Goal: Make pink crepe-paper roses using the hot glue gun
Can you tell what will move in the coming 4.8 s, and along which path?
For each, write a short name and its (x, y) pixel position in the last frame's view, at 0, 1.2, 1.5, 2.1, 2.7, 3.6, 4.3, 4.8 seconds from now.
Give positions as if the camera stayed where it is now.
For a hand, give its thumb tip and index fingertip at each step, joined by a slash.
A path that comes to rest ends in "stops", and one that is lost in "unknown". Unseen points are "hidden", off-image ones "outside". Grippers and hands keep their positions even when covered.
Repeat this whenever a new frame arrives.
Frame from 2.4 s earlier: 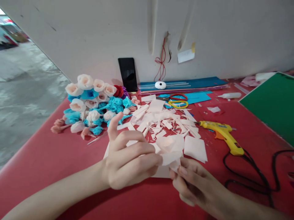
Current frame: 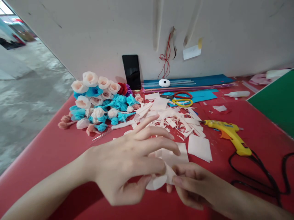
pink crepe-paper rose on wire stem: (163, 169) (170, 163) (170, 161) (168, 162) (170, 162) (171, 151) (175, 148) (170, 162)
left hand: (141, 171)/(159, 179) (174, 186)/(184, 147) (174, 175)/(182, 136) (170, 164)/(181, 144) (174, 170)/(183, 139) (164, 154)/(173, 126) (179, 168)/(174, 125) (181, 180)/(178, 165)
right hand: (171, 175)/(172, 190) (173, 165)/(185, 182) (174, 164)/(187, 181) (174, 167)/(186, 182) (176, 167)/(181, 179) (180, 162)/(176, 178) (184, 160)/(184, 177) (180, 169)/(189, 183)

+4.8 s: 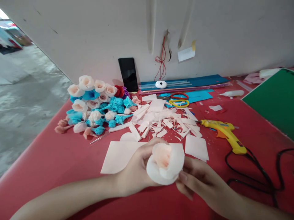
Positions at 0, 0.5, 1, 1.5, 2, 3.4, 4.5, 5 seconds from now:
pink crepe-paper rose on wire stem: (165, 163) (164, 163) (156, 152) (157, 152) (164, 159) (161, 162) stops
left hand: (175, 180)/(172, 166) (178, 178)/(171, 170) (171, 159)/(165, 158) (174, 163)/(170, 164) (176, 171)/(172, 165) (160, 164)/(173, 159) (159, 163)/(173, 158) (173, 165)/(175, 154)
right hand: (174, 169)/(184, 184) (174, 171)/(174, 188) (174, 163)/(177, 180) (173, 168)/(174, 178) (176, 162)/(174, 171) (182, 164)/(176, 162) (182, 169)/(173, 162) (177, 160)/(173, 159)

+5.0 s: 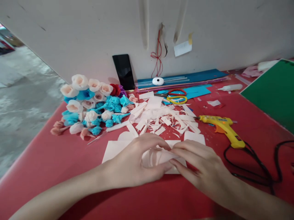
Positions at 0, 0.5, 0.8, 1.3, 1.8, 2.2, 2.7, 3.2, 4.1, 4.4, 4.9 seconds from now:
pink crepe-paper rose on wire stem: (158, 159) (159, 159) (159, 158) (160, 158) (162, 158) (161, 154) (159, 143) (157, 151) (159, 159) (158, 157) (157, 152)
left hand: (170, 163)/(172, 151) (162, 158)/(168, 156) (161, 159)/(167, 156) (165, 160)/(167, 160) (164, 160)/(166, 156) (164, 158)/(164, 154) (151, 133)/(159, 129) (167, 163)/(166, 152) (168, 172)/(166, 158) (167, 173)/(165, 156) (167, 175)/(169, 151)
right hand: (174, 157)/(170, 156) (173, 158)/(169, 158) (174, 158)/(170, 159) (173, 159)/(170, 161) (174, 160)/(172, 161) (174, 157)/(171, 160) (175, 151)/(177, 156) (173, 156)/(169, 163) (180, 154)/(180, 174) (177, 167)/(174, 168) (175, 156)/(173, 158)

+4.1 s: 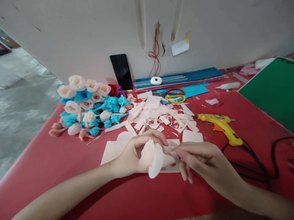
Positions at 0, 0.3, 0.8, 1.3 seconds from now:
pink crepe-paper rose on wire stem: (156, 158) (155, 156) (155, 152) (160, 168)
left hand: (165, 170)/(163, 157) (165, 171)/(162, 155) (165, 174)/(166, 150) (168, 161)/(173, 163)
right hand: (177, 153)/(177, 173) (174, 165)/(172, 167) (173, 155)/(170, 156) (174, 165)/(178, 172)

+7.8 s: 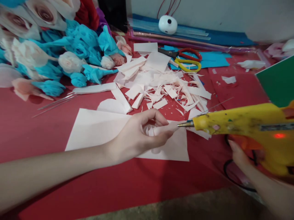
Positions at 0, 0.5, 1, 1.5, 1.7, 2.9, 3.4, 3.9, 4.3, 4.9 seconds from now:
pink crepe-paper rose on wire stem: (158, 131) (158, 131) (163, 132) (167, 135) (166, 135) hidden hidden hidden hidden hidden
yellow hot glue gun: hidden hidden (275, 111) (263, 104) (265, 98) hidden hidden hidden hidden hidden
left hand: (173, 132)/(161, 127) (172, 131)/(162, 127) (173, 133)/(167, 126) (176, 133)/(174, 125) (174, 132)/(172, 125) unknown

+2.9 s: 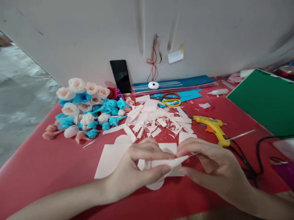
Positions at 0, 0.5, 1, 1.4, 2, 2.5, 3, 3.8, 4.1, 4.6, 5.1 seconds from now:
pink crepe-paper rose on wire stem: (162, 166) (162, 167) (162, 163) (166, 160) (171, 182) (170, 182) (171, 181) (168, 177) (169, 179) (173, 160) (170, 157)
left hand: (168, 168)/(179, 159) (167, 170)/(179, 161) (167, 169)/(159, 147) (151, 144)/(154, 153) (168, 168)/(175, 155) (168, 171)/(176, 162) (166, 161)/(172, 158) (167, 158)/(172, 157) (166, 157)/(170, 158) (156, 136)/(159, 148) (168, 157)/(169, 162)
right hand: (180, 167)/(179, 159) (180, 165)/(182, 161) (171, 168)/(170, 160) (175, 162)/(175, 155) (172, 173)/(168, 167) (172, 173)/(168, 167) (168, 169)/(163, 165) (166, 164)/(159, 159) (164, 168)/(158, 163) (173, 161)/(165, 160) (180, 159)/(164, 151)

